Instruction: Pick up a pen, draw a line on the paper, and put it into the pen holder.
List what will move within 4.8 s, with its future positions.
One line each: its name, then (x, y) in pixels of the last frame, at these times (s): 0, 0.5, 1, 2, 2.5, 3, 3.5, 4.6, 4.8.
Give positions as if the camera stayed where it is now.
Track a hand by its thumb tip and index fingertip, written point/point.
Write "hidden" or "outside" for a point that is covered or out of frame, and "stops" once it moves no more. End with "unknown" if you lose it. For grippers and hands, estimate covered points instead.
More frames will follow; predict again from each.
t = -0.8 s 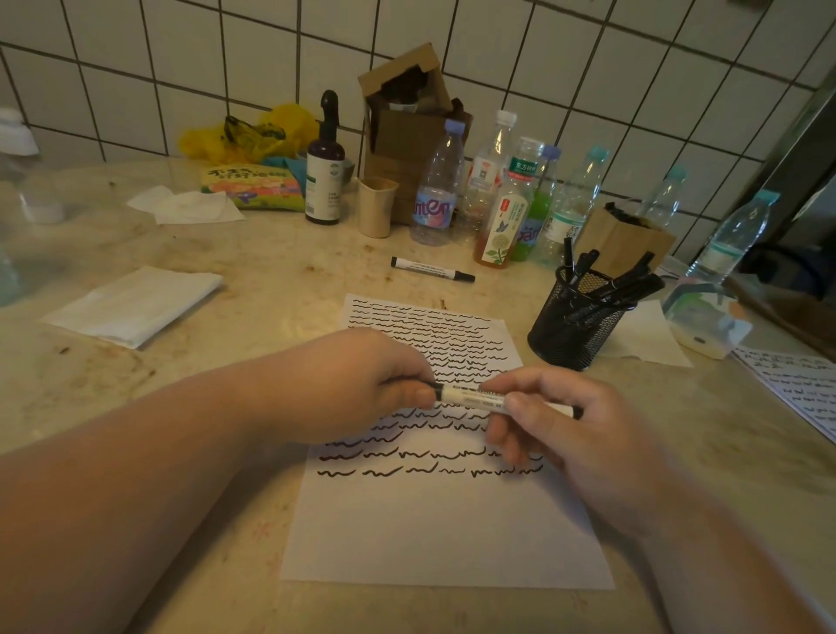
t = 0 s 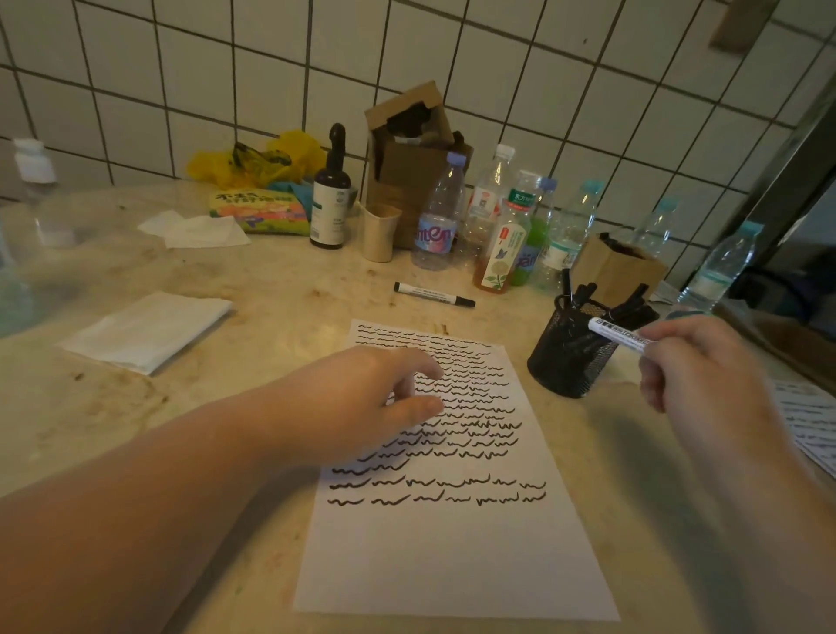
white marker with black cap: (630, 339) (601, 302) (576, 305) stops
white marker with black cap: (434, 294) (434, 294) (428, 291) (496, 322) (495, 408) (520, 390) (518, 383) (414, 487) (432, 480)
left hand: (446, 397)/(454, 367) (447, 403)/(455, 376) (442, 404)/(447, 389) (431, 377)/(424, 374) (435, 422)/(427, 447) (443, 379)/(437, 396) (450, 383)/(454, 390) (424, 402)/(400, 410) (424, 404)/(402, 411)
right hand: (653, 341)/(633, 332) (592, 285)/(609, 290) (455, 297)/(451, 298) (456, 358)/(459, 349) (485, 379)/(450, 402) (507, 365)/(471, 374) (510, 352)/(473, 369) (381, 484)/(378, 497) (398, 475)/(402, 492)

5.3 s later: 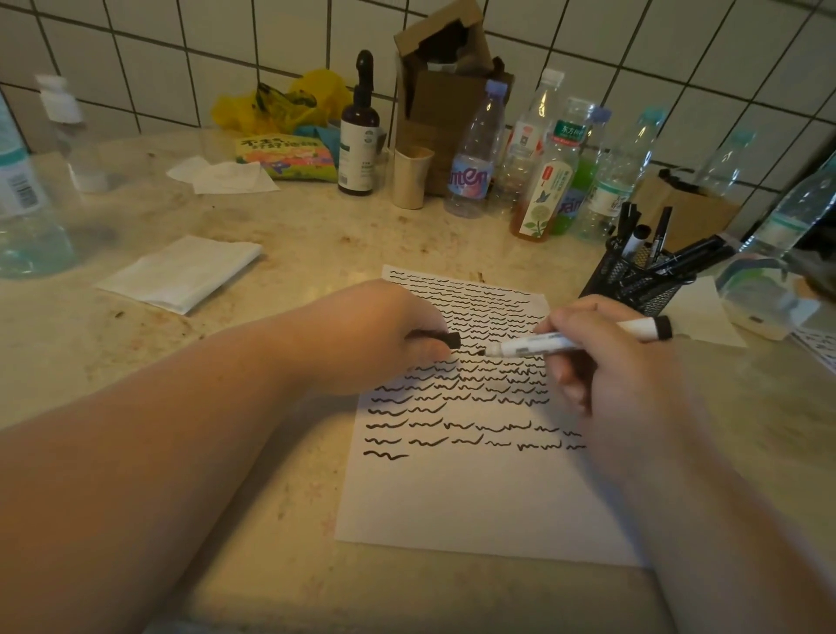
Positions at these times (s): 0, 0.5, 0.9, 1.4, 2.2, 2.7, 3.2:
white marker with black cap: (575, 340) (526, 336) (524, 331) (507, 345) (762, 214) (670, 229) (644, 247)
left hand: (452, 346)/(449, 355) (463, 351)/(469, 348) (459, 332)/(461, 348) (454, 336)/(451, 342) (458, 321)/(452, 332) stops
right hand: (549, 311)/(536, 340) (527, 310)/(498, 326) (530, 321)/(525, 320) (519, 332)/(510, 348) (812, 188)/(784, 189) (680, 205)/(708, 165) (669, 221)/(669, 196)

